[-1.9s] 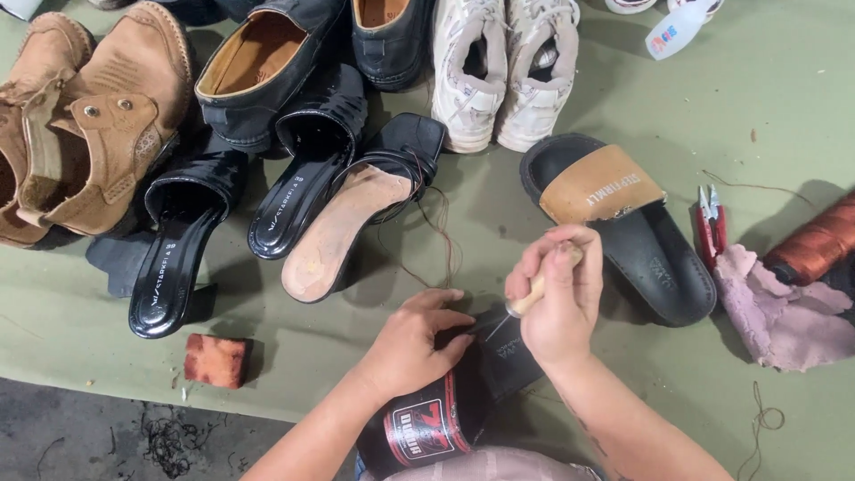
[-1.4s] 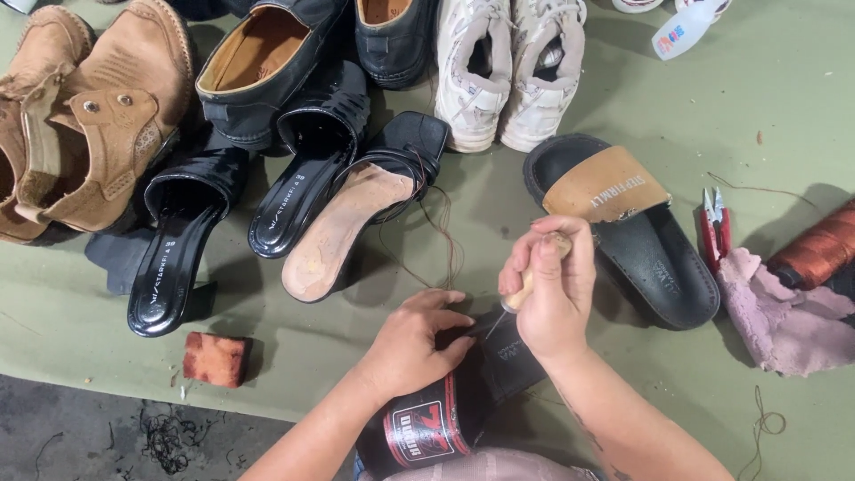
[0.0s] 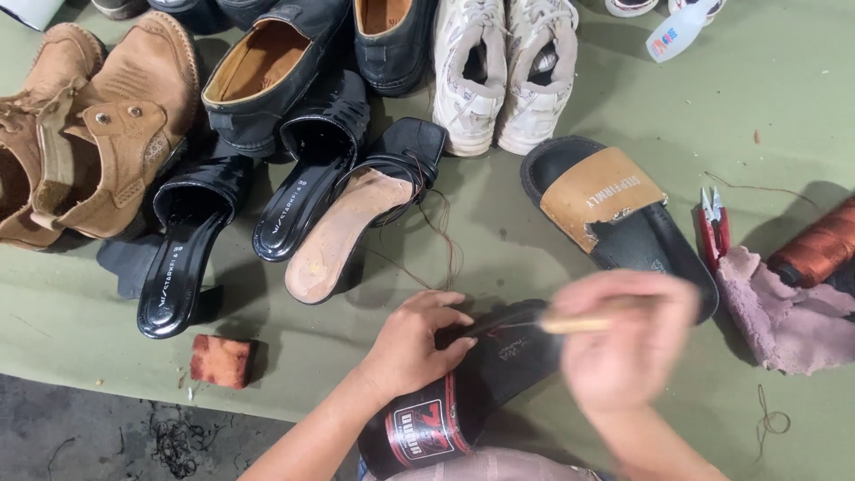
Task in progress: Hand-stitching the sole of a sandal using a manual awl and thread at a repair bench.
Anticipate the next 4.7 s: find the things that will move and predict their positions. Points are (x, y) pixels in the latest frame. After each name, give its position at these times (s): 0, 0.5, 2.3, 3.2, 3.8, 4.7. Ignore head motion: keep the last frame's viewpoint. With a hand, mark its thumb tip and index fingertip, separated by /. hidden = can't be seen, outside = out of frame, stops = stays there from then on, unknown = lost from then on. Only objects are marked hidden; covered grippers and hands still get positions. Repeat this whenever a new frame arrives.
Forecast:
black slide sandal with red-trimmed strap: (468, 387) (473, 387) (487, 403) (469, 413) (473, 400) (469, 392)
wooden-handled awl: (561, 323) (692, 323) (533, 299) stops
length of brown stitching thread: (450, 274) (458, 273) (448, 279) (446, 291) (602, 329) (449, 276)
left hand: (470, 342)/(469, 323) (490, 353)/(490, 334) (489, 244)/(472, 240) (440, 343)/(436, 348) (491, 317)/(454, 333) (489, 320)/(475, 331)
right hand: (636, 325)/(623, 293) outside/(807, 300) (776, 461)/(771, 461) (474, 341)/(473, 342) (664, 389)/(672, 366) (506, 349)/(513, 353)

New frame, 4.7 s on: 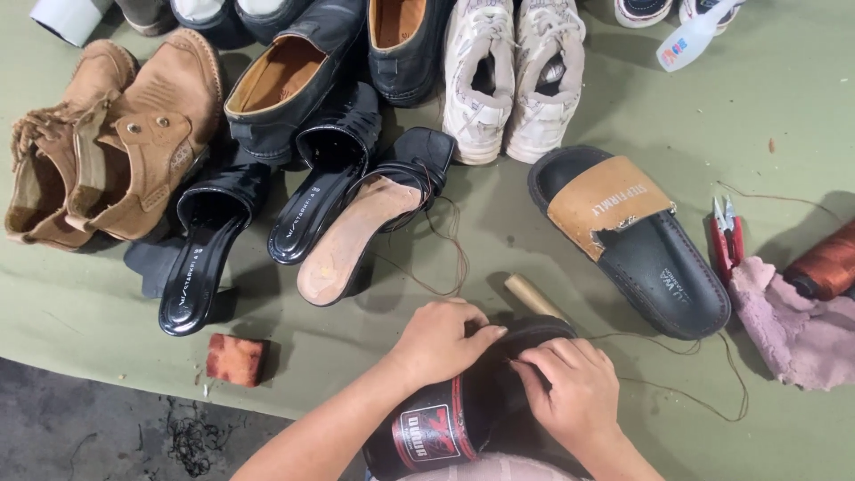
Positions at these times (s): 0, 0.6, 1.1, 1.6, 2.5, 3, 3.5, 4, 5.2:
black slide sandal with red-trimmed strap: (478, 395) (480, 397) (488, 393) (486, 391) (484, 424) (477, 421) (479, 421) (478, 422) (480, 407)
length of brown stitching thread: (461, 283) (465, 264) (464, 283) (465, 266) (465, 291) stops
left hand: (501, 327)/(487, 338) (489, 303)/(486, 316) (494, 327)/(476, 350) (474, 304)/(475, 314) (492, 341)/(485, 360) (468, 321)/(459, 339) (494, 341)/(481, 358) (487, 331)/(481, 344) (472, 333)/(439, 364)
right hand: (517, 356)/(525, 361) (513, 367)/(523, 371) (517, 360)/(525, 366) (518, 360)/(527, 368) (514, 400)/(520, 406) (512, 395)/(520, 402) (515, 392)/(520, 402) (513, 401)/(520, 408) (515, 406)/(519, 408)

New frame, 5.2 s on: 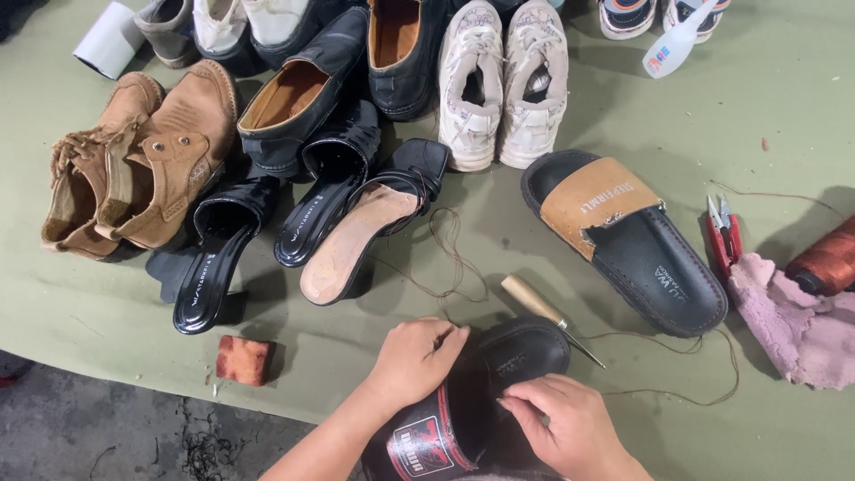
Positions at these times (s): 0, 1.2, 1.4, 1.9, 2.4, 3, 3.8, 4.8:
wooden-handled awl: (548, 313) (548, 313) (548, 313) (548, 313) (548, 313) (558, 280) (551, 403) (547, 415)
length of brown stitching thread: (457, 287) (465, 267) (465, 266) (462, 263) (416, 332) (420, 287) stops
left hand: (463, 327)/(431, 358) (488, 289)/(472, 307) (486, 286)/(469, 306) (473, 284)/(465, 303) (339, 299)/(346, 305) (368, 330)/(366, 312) (477, 350)/(487, 333) (478, 352)/(481, 339)
right hand: (506, 398)/(510, 400) (478, 394)/(489, 399) (487, 387)/(497, 395) (560, 412)/(569, 431) unknown

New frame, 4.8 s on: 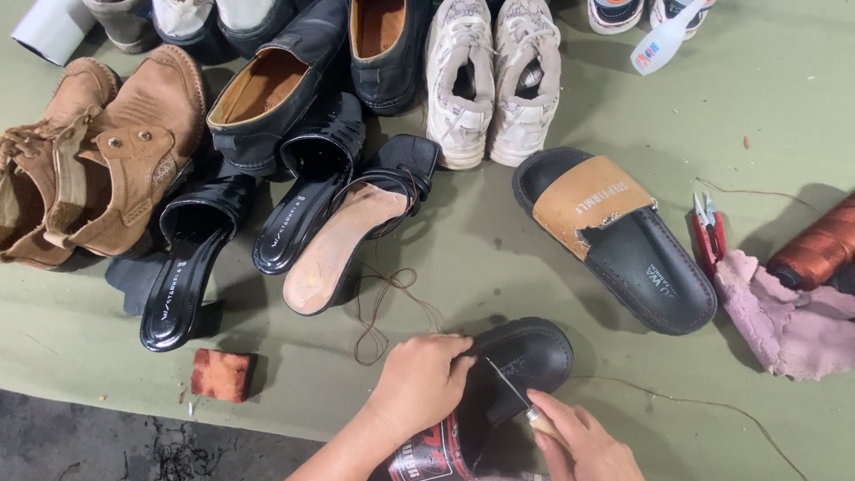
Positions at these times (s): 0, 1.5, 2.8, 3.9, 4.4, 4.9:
wooden-handled awl: (537, 418) (530, 415) (493, 378) (501, 371) (503, 373) (515, 392)
length of brown stitching thread: (405, 291) (405, 291) (405, 291) (396, 286) (392, 282) (388, 284)
left hand: (468, 359)/(470, 345) (467, 358)/(471, 344) (465, 350)/(462, 339) (455, 333)/(457, 342) (483, 322)/(479, 326) (481, 320)/(477, 324)
right hand: (543, 434)/(535, 391) (542, 437)/(524, 393) (504, 413)/(495, 373) (519, 408)/(501, 365) (517, 407)/(500, 365) (523, 414)/(510, 376)

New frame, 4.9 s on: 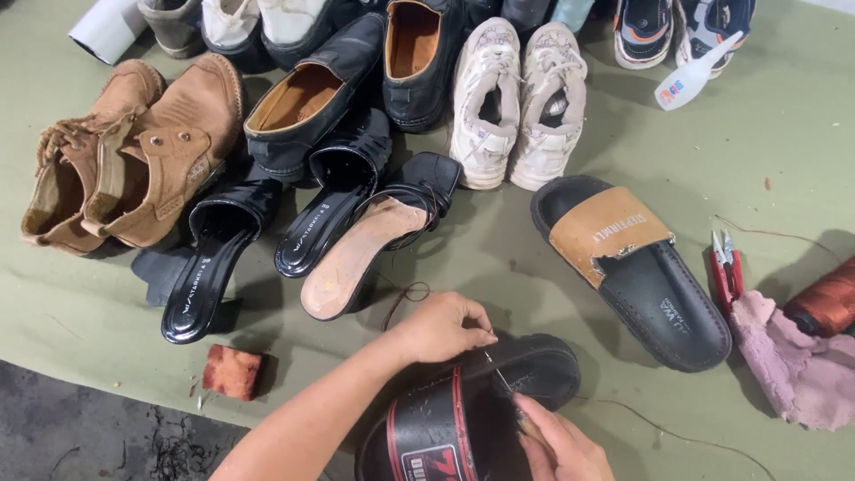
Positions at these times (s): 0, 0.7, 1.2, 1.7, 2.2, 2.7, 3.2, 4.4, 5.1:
wooden-handled awl: (521, 414) (521, 416) (515, 418) (522, 436) (527, 446) (522, 425) (490, 390) (505, 396) (511, 398)
length of brown stitching thread: (405, 295) (414, 303) (414, 303) (414, 303) (414, 303) (414, 303) (414, 303) (401, 293) (414, 276)
left hand: (493, 339)/(488, 343) (500, 379)/(507, 321) (488, 381)/(440, 383) (483, 388)/(445, 395) (482, 392)/(463, 360) (467, 364)/(465, 367) (453, 368)/(447, 377) (428, 366)/(420, 364) (432, 318)/(408, 332)
right hand: (528, 438)/(517, 398) (526, 441)/(515, 400) (522, 441)/(510, 404) (526, 454)/(513, 425) (532, 465)/(519, 427) (531, 445)/(517, 405) (495, 411)/(487, 371) (509, 411)/(501, 373) (511, 412)/(506, 376)

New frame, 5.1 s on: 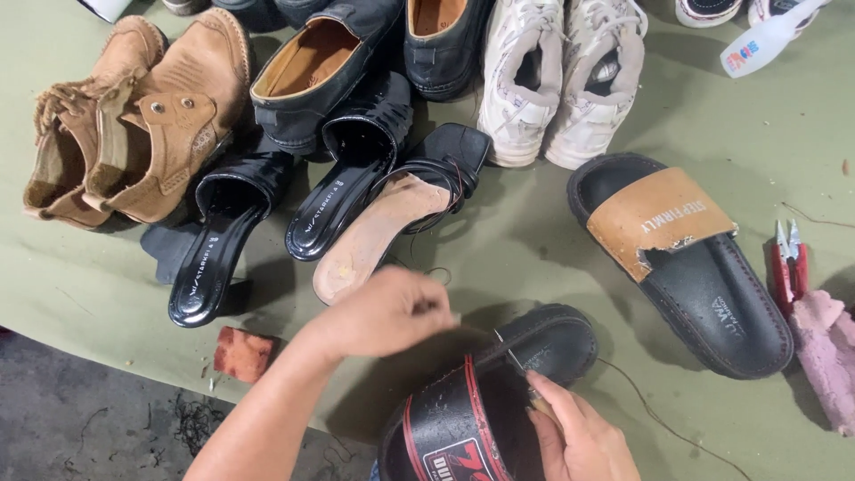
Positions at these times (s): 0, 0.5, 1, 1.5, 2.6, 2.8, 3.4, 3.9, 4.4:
wooden-handled awl: (537, 398) (538, 399) (545, 410) (542, 407) (549, 420) (542, 443) (549, 426) (542, 422) (551, 441)
length of brown stitching thread: (438, 270) (449, 269) (456, 273) (463, 264) (500, 329) (459, 270) (497, 274) stops
left hand: (456, 313)/(428, 328) (482, 322)/(458, 347) (518, 321)/(516, 333) (516, 323)/(516, 325) (524, 268)/(525, 283) (596, 313)/(577, 301) (517, 389)/(536, 303) (499, 382)/(522, 353) (505, 389)/(516, 336)
right hand: (537, 413)/(532, 373) (537, 414)/(531, 373) (539, 425)/(537, 380) (539, 423)/(534, 379) (551, 445)/(543, 402) (546, 465)/(535, 421) (550, 448)/(543, 406) (541, 449)/(533, 407) (549, 464)/(544, 423)

